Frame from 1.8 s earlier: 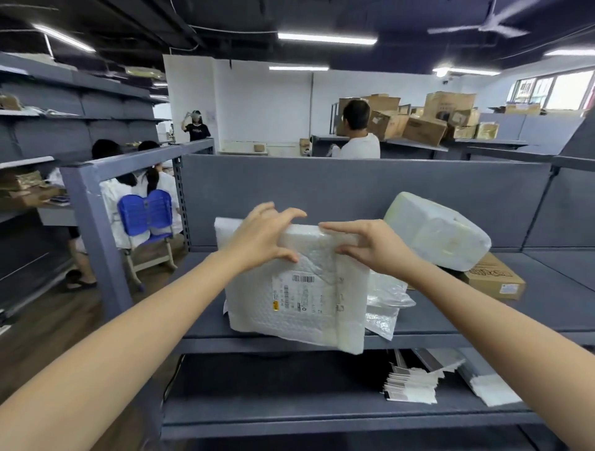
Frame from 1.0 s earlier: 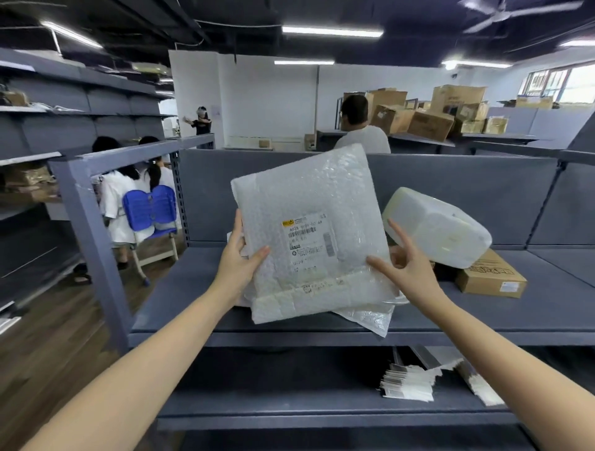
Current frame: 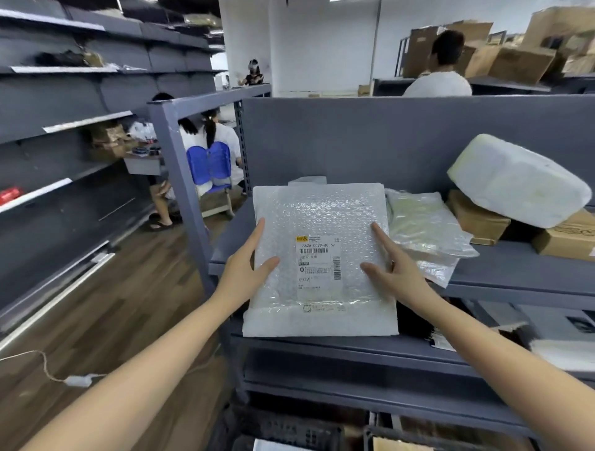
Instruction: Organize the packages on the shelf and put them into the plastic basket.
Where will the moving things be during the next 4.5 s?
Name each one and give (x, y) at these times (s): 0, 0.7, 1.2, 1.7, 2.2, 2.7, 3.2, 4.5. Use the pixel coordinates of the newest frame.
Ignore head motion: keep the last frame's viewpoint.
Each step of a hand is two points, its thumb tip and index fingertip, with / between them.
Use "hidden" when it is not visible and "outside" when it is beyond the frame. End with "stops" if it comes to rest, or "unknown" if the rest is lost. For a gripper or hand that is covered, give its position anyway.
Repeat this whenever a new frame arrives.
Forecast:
white bubble mailer: (321, 260) (253, 382) (282, 449) outside outside outside outside outside
left hand: (278, 256)/(262, 217) (227, 369)/(225, 321) (256, 443)/(256, 404) outside/(267, 445) outside outside outside (303, 430)/(307, 404)
right hand: (360, 263)/(371, 222) (296, 391)/(323, 343) outside/(326, 417) outside outside outside outside (312, 435)/(322, 417)

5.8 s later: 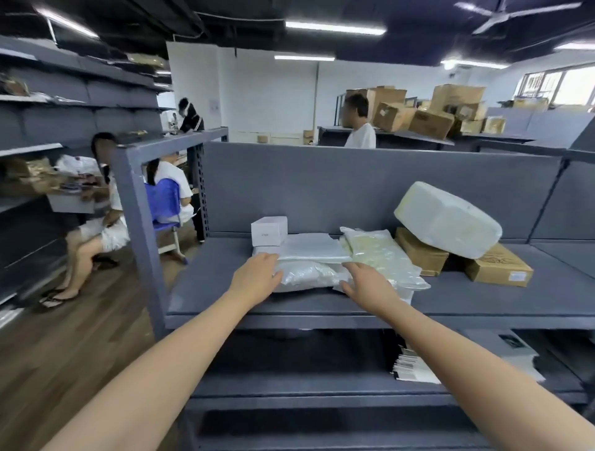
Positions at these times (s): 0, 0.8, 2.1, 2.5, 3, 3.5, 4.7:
small white box: (270, 232) (276, 225) (316, 232) (341, 229) (351, 246) (361, 291) outside
left hand: (279, 268)/(278, 256) (264, 239)/(257, 220) (303, 242)/(295, 209) (319, 250)/(318, 218) (331, 253)/(322, 209) (333, 314)/(323, 257) outside
right hand: (340, 278)/(343, 261) (294, 243)/(295, 225) (323, 229)/(323, 220) (358, 225)/(351, 211) (367, 256)/(357, 224) (379, 298)/(363, 265) outside

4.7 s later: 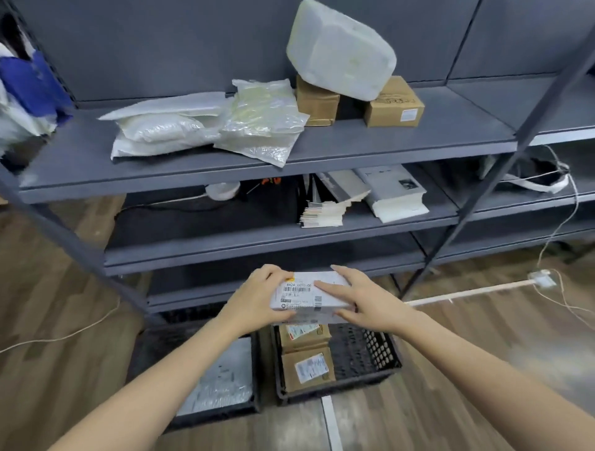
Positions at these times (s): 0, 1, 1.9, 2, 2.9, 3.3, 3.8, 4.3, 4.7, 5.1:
small white box: (310, 296) (314, 347) (307, 357) (306, 357) (311, 353) (311, 353) hidden hidden hidden hidden
left hand: (299, 311)/(295, 270) (304, 356)/(302, 334) (289, 360)/(300, 348) (287, 361)/(297, 350) (302, 341)/(304, 329) (310, 282)/(306, 273) (309, 169)/(301, 163) (289, 71)/(282, 66) (304, 52)/(296, 54) (328, 24)/(311, 33)
right hand: (333, 308)/(314, 276) (333, 351)/(321, 329) (331, 387)/(317, 372) (329, 388)/(315, 373) (325, 341)/(317, 327) (336, 286)/(329, 268) (365, 176)/(358, 151) (361, 89)/(363, 70) (387, 63)/(391, 53) (397, 49)/(398, 48)

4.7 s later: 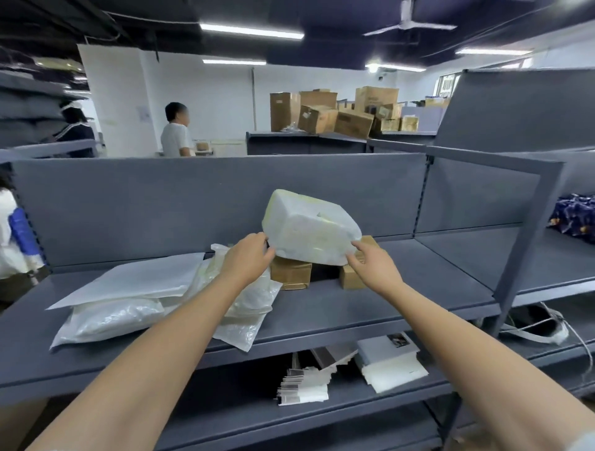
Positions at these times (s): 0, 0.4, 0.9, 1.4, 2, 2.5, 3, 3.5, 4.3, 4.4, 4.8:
white taped foam box: (311, 228) (310, 229) (305, 232) (314, 236) (319, 246) (322, 248) (319, 257) (301, 274) (298, 264) (307, 260) (334, 260)
left hand: (270, 243)/(264, 240) (294, 216)/(281, 218) (292, 210)/(279, 219) (297, 229)/(290, 224) (294, 266)/(275, 223) (276, 232)/(278, 239) (293, 267)/(273, 234) (262, 231)/(234, 223) (259, 254)/(244, 242) (261, 261)/(250, 250) (312, 283)/(287, 246)
right hand: (349, 251)/(353, 239) (359, 232)/(360, 228) (354, 225)/(353, 227) (359, 236)/(359, 230) (388, 227)/(373, 234) (387, 254)/(374, 235) (383, 241)/(394, 222) (366, 250)/(363, 229) (363, 257)/(372, 231) (348, 274)/(360, 252) (362, 278)/(370, 251)

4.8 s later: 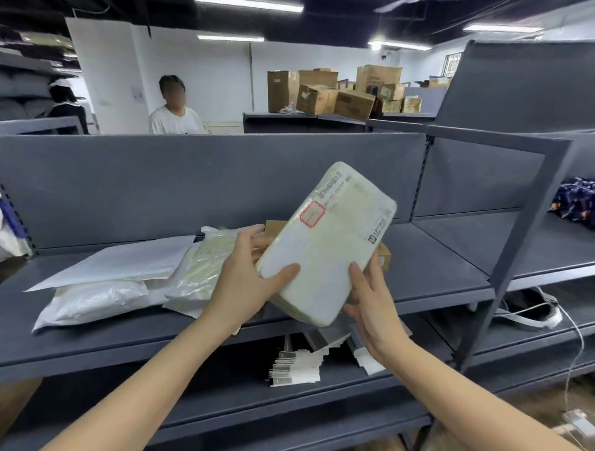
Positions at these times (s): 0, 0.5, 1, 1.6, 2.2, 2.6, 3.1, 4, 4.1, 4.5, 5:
white taped foam box: (325, 244) (400, 311) (412, 414) outside outside outside outside outside outside stops
left hand: (296, 266)/(271, 226) (373, 334)/(354, 282) (396, 447)/(360, 382) outside/(349, 450) outside outside outside outside outside outside/(339, 446) (361, 306)/(355, 299)
right hand: (349, 260)/(360, 233) (420, 336)/(422, 295) (432, 443)/(420, 401) outside outside outside outside outside outside outside/(364, 432) (380, 305)/(378, 281)

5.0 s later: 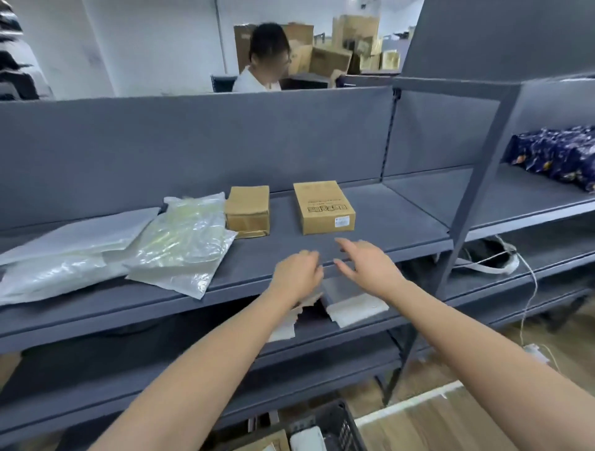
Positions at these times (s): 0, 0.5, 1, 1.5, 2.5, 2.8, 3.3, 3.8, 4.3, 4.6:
flat printed cardboard box: (324, 206) (324, 206) (315, 210) (319, 204) (255, 244) (231, 246) (180, 247) (189, 315) (231, 348) (241, 366)
left hand: (319, 262)/(315, 256) (311, 212)/(307, 208) (316, 229)/(311, 210) (328, 215)/(314, 186) (193, 216)/(165, 180) (168, 266)/(137, 205) (119, 283)/(24, 244) (106, 323)/(84, 271) (175, 373)/(148, 335) (186, 390)/(155, 352)
right hand: (335, 259)/(335, 237) (344, 216)/(343, 197) (350, 224)/(348, 201) (350, 214)/(355, 178) (257, 198)/(260, 168) (228, 209)/(245, 175) (193, 264)/(194, 225) (215, 300)/(203, 277) (277, 348)/(271, 314) (281, 360)/(279, 323)

